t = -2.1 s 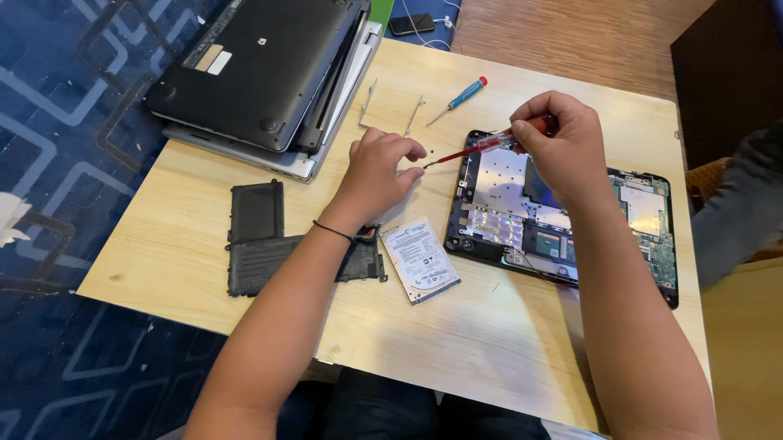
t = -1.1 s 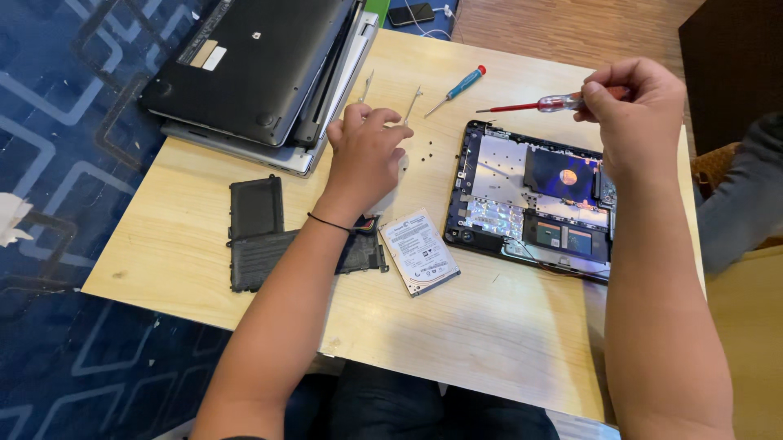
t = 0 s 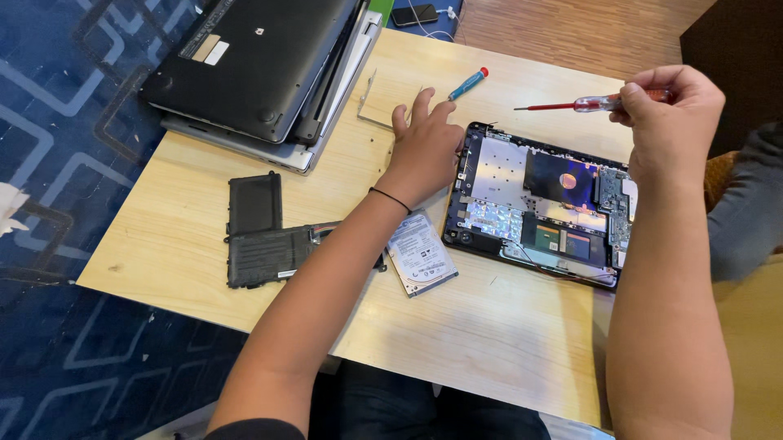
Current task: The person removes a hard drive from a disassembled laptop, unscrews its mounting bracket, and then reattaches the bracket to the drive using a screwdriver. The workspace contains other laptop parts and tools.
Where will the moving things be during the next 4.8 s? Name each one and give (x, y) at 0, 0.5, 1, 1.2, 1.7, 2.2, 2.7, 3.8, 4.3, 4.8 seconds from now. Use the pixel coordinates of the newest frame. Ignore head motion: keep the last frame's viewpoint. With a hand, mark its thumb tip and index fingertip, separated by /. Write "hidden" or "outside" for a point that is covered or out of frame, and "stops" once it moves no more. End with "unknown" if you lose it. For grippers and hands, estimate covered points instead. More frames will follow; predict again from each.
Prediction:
red screwdriver with clear and red handle: (590, 104) (593, 108) (587, 117) (585, 119) (577, 124) (562, 131) (553, 135) (560, 137) stops
2.5-inch hard drive with white label: (418, 253) (418, 253) (418, 253) (418, 253) (418, 253) (418, 253) (418, 253) (444, 240) (546, 184) (548, 195)
left hand: (438, 155)/(452, 161) (440, 143)/(448, 152) (442, 147)/(457, 159) (443, 145)/(457, 156) (426, 146)/(431, 157) (404, 148)/(422, 155) (411, 229)/(411, 205) (438, 272)/(440, 212) (523, 192)/(542, 121) (517, 184)/(518, 175)
right hand: (625, 88)/(634, 84) (628, 91)/(633, 91) (619, 101)/(624, 99) (614, 104)/(622, 102) (605, 114)/(608, 111) (580, 136)/(579, 124) (571, 137)/(569, 131) (536, 226)/(523, 197) (573, 208)/(592, 182) (573, 203)/(591, 207)

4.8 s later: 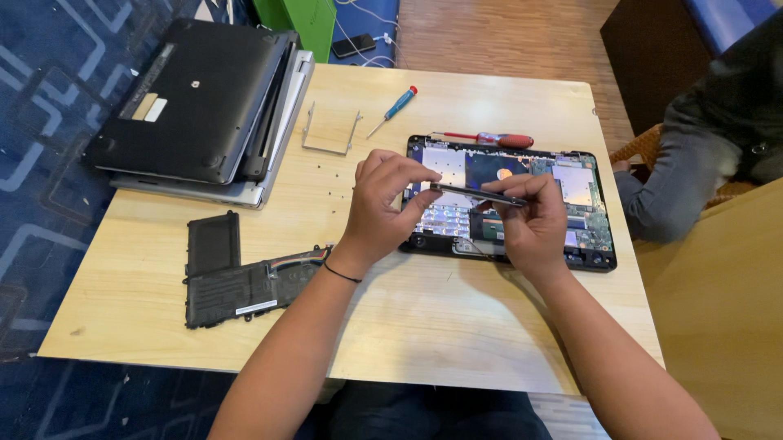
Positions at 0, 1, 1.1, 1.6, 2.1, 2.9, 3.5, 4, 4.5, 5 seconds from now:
2.5-inch hard drive with white label: (477, 193) (464, 197) (463, 196) (417, 155) (436, 199) (427, 182) (436, 172) (424, 168) (429, 160) (447, 185)
open laptop with exposed motherboard: (507, 202) (507, 202) (507, 202) (501, 204) (496, 206) (489, 211) stops
left hand: (441, 188)/(440, 180) (429, 179)/(435, 175) (437, 188)/(438, 178) (391, 156)/(392, 148) (413, 184)/(417, 180) (409, 167)/(411, 164) (419, 173)/(411, 167) (405, 167)/(390, 160) (409, 165)/(396, 160) (418, 171)/(417, 166)
right hand: (497, 197)/(513, 198) (496, 201)/(500, 187) (499, 202)/(505, 182) (559, 178)/(575, 158) (568, 171)/(577, 156) (556, 178)/(569, 160) (541, 175)/(549, 155) (593, 165)/(591, 157) (569, 115)/(580, 123) (575, 120)/(589, 93)

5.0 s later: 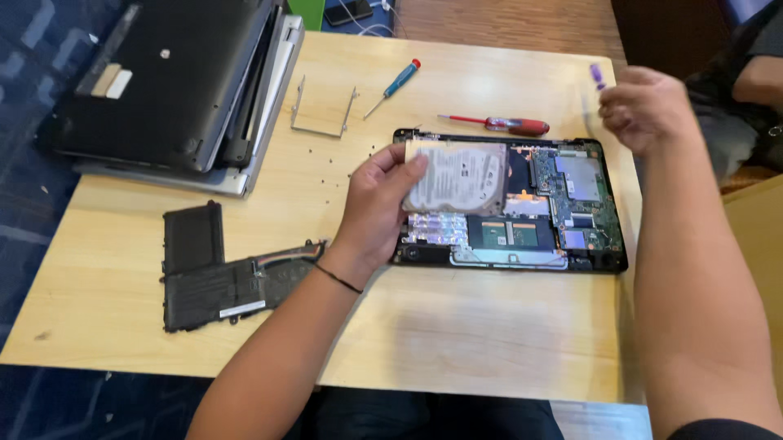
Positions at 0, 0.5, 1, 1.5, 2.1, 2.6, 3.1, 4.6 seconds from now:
2.5-inch hard drive with white label: (455, 177) (443, 172) (433, 292) (441, 321) stops
purple screwdriver: (601, 86) (582, 83) (545, 227) (518, 287) (510, 288) (501, 289) (496, 288) (494, 286)
left hand: (424, 161)/(423, 155) (424, 185)/(418, 144) (410, 284)/(463, 267) (458, 363)/(439, 299) (444, 354)/(452, 293) (447, 352)/(454, 288) (449, 348)/(452, 289) (472, 304)/(474, 267)
right hand: (597, 103)/(614, 71) (558, 103)/(618, 12) (523, 241)/(557, 217) (512, 283)/(520, 291) (497, 280)/(504, 284) (493, 283)/(504, 285) (493, 283)/(499, 286) (489, 296)/(470, 277)

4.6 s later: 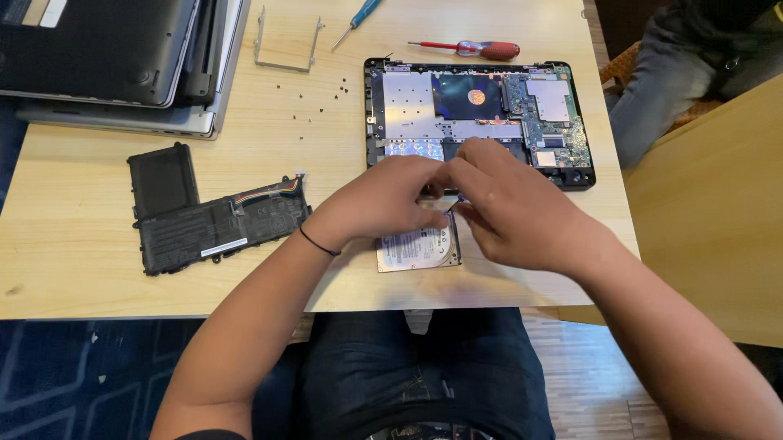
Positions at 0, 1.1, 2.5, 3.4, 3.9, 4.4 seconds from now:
purple screwdriver: (467, 196) hidden (472, 186) (495, 235) (482, 239) (483, 246)
left hand: (448, 220)/(449, 187) (464, 209)/(451, 200) (434, 200)/(447, 187) (447, 198)/(437, 209) (331, 153)/(331, 171) (332, 149)/(329, 166)
right hand: (463, 207)/(444, 190) (452, 201)/(453, 175) (511, 194)/(476, 182) (510, 217)/(499, 226) (485, 228)/(485, 231) (483, 235)/(484, 238)

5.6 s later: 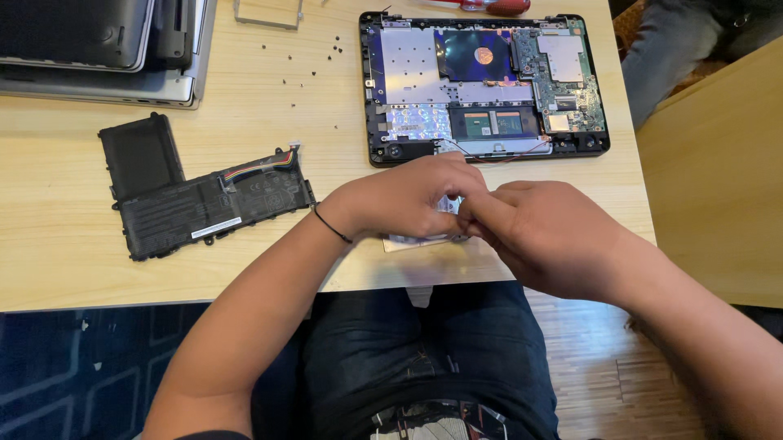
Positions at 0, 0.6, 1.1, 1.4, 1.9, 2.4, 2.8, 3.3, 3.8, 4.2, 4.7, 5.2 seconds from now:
2.5-inch hard drive with white label: (423, 218) (411, 240) (418, 244) (419, 239) (425, 228) (433, 226) (429, 215) (433, 224) (428, 224) stops
left hand: (478, 233)/(479, 228) (481, 233)/(463, 222) (445, 260)/(439, 210) (441, 257)/(446, 211) (446, 256)/(453, 210) (449, 253)/(467, 209) (455, 249)/(463, 209) (451, 258)/(452, 225) (481, 241)/(482, 234) (489, 243)/(480, 226) (489, 239)/(472, 222) (483, 236)/(475, 222)
right hand: (480, 234)/(461, 210) (470, 237)/(469, 229) (470, 233)/(471, 225) (471, 232)/(471, 232) (533, 236)/(477, 228) (487, 222)/(491, 219) (479, 225)/(481, 220) (502, 244)/(462, 238) (486, 232)/(475, 235) (495, 239)/(485, 229) (492, 240)/(494, 236) (518, 233)/(485, 227)

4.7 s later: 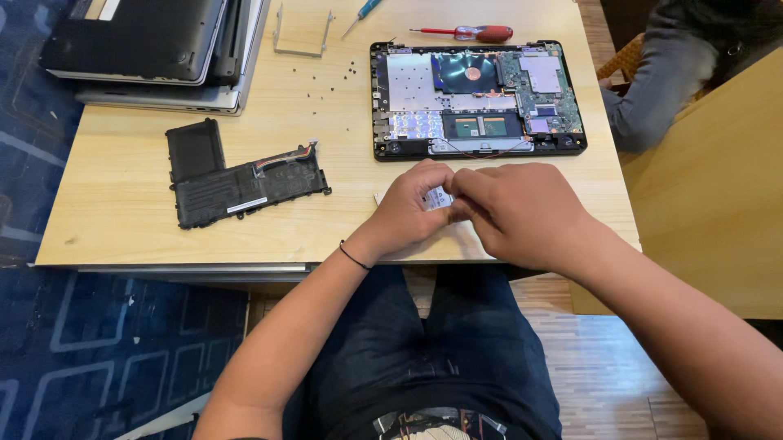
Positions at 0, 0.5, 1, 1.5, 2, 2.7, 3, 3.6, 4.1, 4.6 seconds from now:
purple screwdriver: hidden hidden hidden (469, 202) (479, 194) (487, 203) (487, 201) (487, 197) stops
left hand: (471, 212)/(456, 200) (467, 212)/(459, 200) (469, 212)/(461, 206) (448, 203)/(459, 186) (438, 222)/(442, 214) (444, 213)/(441, 214) (441, 209)/(442, 207) (428, 197)/(433, 198) (406, 185)/(409, 184) (425, 239)/(437, 210)
right hand: (469, 207)/(472, 206) (493, 205)/(465, 200) (494, 207)/(469, 207) (477, 205)/(466, 204) (488, 189)/(480, 190) (497, 200)/(489, 197) (496, 195)/(490, 195) (491, 191)/(491, 192) (490, 185)/(486, 188) (488, 189)/(482, 193)

